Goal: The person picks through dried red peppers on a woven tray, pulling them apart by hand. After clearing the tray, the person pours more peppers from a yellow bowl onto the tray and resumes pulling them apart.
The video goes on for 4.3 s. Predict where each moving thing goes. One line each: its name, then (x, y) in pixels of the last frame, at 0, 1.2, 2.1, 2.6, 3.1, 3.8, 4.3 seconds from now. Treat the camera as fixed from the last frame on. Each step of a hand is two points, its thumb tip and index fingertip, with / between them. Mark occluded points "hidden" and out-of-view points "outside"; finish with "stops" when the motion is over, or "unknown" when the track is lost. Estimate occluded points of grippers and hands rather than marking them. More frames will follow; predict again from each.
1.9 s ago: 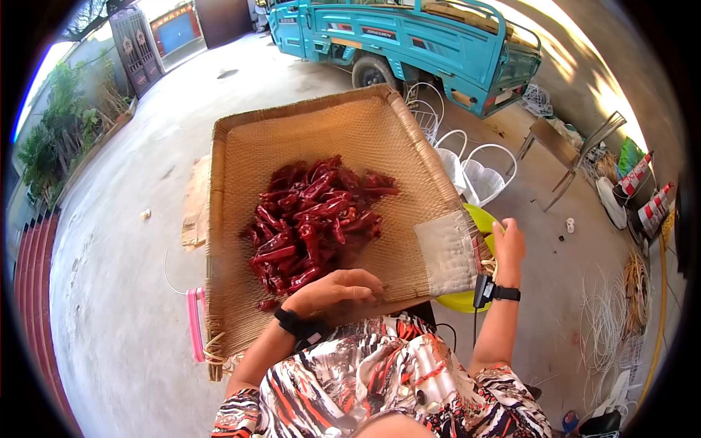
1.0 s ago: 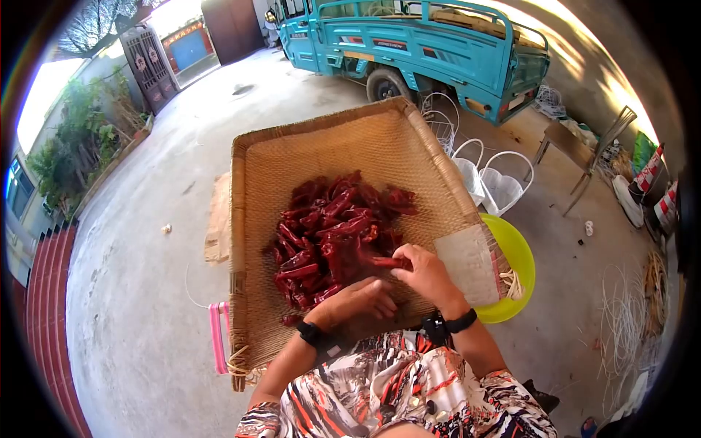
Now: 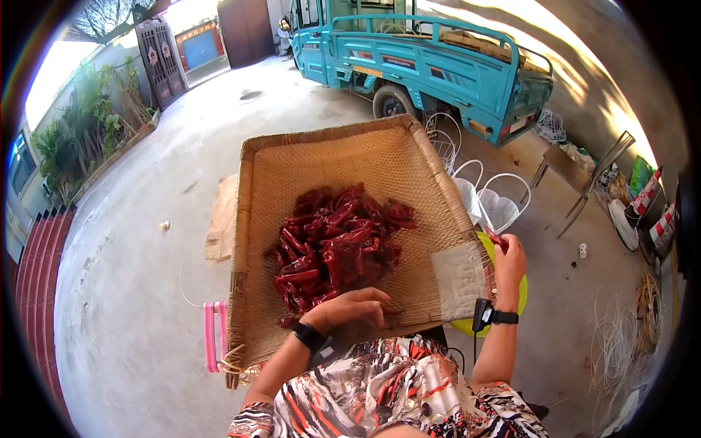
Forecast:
pointed dried red pepper: hidden (374, 260) (496, 235) hidden hidden hidden hidden
dried red pepper: hidden hidden hidden (394, 272) (377, 295) hidden hidden
left hand: (379, 305)/(388, 303) (362, 283)/(383, 298) (373, 300)/(377, 306) (371, 296)/(379, 300) (372, 293)/(382, 299) (373, 300)/(382, 300) (374, 302)/(383, 301)
right hand: (498, 248)/(504, 239) (381, 270)/(384, 260) (500, 235)/(511, 226) (396, 277)/(397, 266) (382, 302)/(380, 295) (471, 245)/(481, 228) (391, 226)/(390, 211)

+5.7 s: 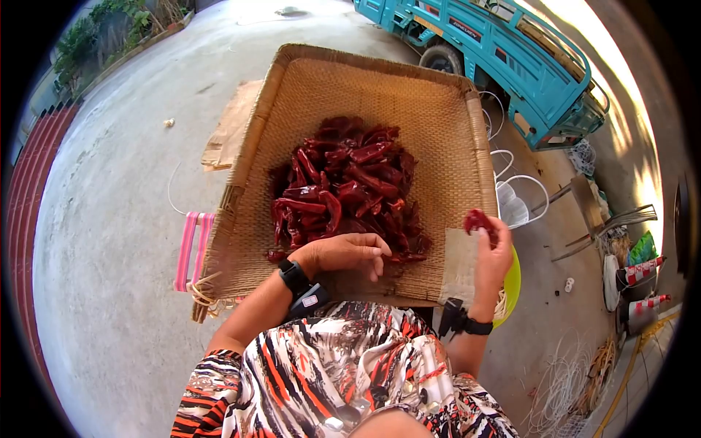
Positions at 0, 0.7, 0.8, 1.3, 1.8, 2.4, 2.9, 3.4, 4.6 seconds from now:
wrinkled dried red pepper: hidden (410, 226) (413, 228) (388, 246) (500, 230) hidden hidden hidden hidden
small dried red pepper: hidden hidden hidden hidden (424, 244) (424, 244) (432, 244) (385, 253) hidden
thin dried red pepper: hidden hidden hidden hidden (407, 258) (407, 258) (407, 258) hidden (392, 261)
right hand: (482, 230)/(488, 219) (411, 236)/(412, 216) (414, 234)/(416, 215) (395, 249)/(390, 243) (501, 236)/(505, 227) (513, 257)/(520, 248) (423, 248)/(432, 238) (386, 251)/(396, 250) (385, 267)/(391, 251)

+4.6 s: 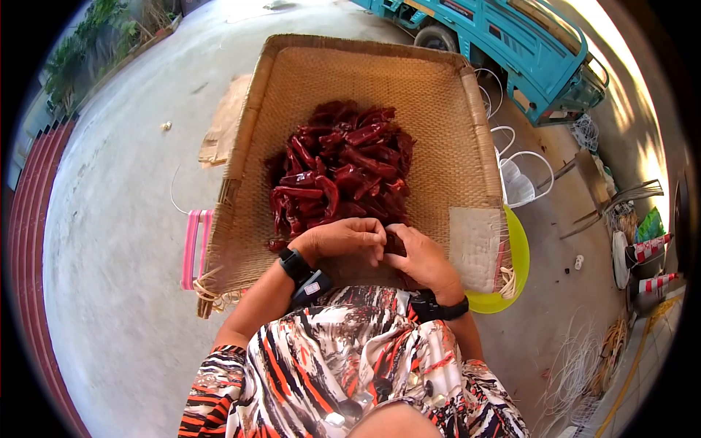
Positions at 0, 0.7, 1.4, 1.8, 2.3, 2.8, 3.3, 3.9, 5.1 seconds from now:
thin dried red pepper: (394, 243) (530, 229) hidden hidden hidden hidden hidden hidden hidden
small dried pepper scrap: hidden hidden (401, 238) (380, 248) hidden hidden hidden hidden hidden
short dried red pepper: hidden (402, 223) (402, 223) (402, 223) (402, 223) (402, 223) (405, 225) (382, 235) hidden
left hand: (380, 237)/(382, 244) (377, 220)/(381, 242) (379, 222)/(379, 242) (382, 241)/(375, 248) stops
right hand: (387, 250)/(393, 233) (532, 225)/(539, 213) (398, 245)/(397, 237) (384, 254)/(381, 246) (483, 218)/(484, 211) (456, 224)/(460, 215) (416, 228)/(419, 220) (388, 238)/(390, 233) (423, 212)/(426, 194)

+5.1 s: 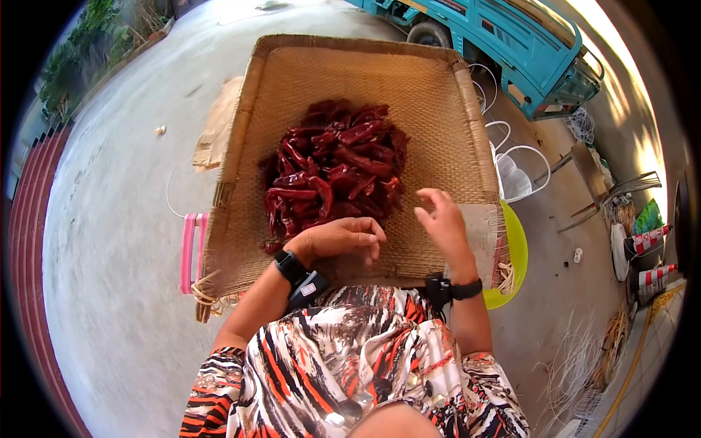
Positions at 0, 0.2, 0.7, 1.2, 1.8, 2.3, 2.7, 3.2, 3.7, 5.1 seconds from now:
glossy dried red pepper: hidden (391, 183) (385, 204) (384, 237) (519, 217) hidden hidden hidden hidden hidden
dried red pepper piece: hidden hidden hidden hidden hidden hidden (394, 213) (402, 226) hidden hidden
left hand: (375, 238)/(382, 242) (377, 238)/(382, 241) (373, 222)/(383, 238) (378, 232)/(385, 241) stops
right hand: (419, 209)/(421, 192) (394, 191)/(396, 167) (397, 214)/(399, 208) (379, 223)/(381, 213) (523, 205)/(528, 201) (437, 211)/(442, 201) (392, 211)/(396, 200) (411, 219)/(413, 217) (503, 226)/(511, 215) (524, 221)/(524, 220)

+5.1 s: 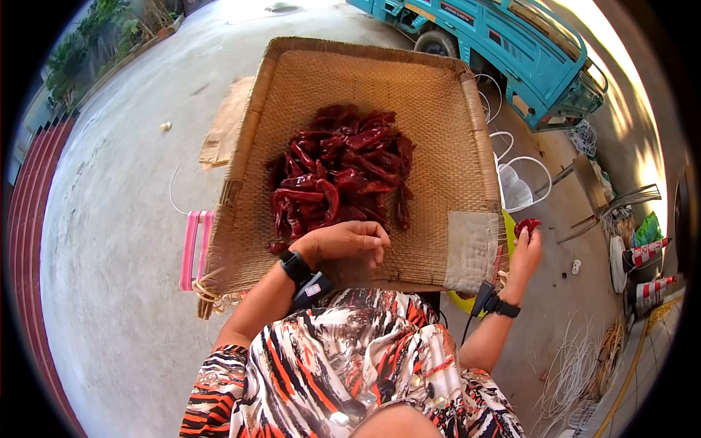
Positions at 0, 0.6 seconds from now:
right hand: (524, 230)/(524, 229) (432, 221)/(438, 209)

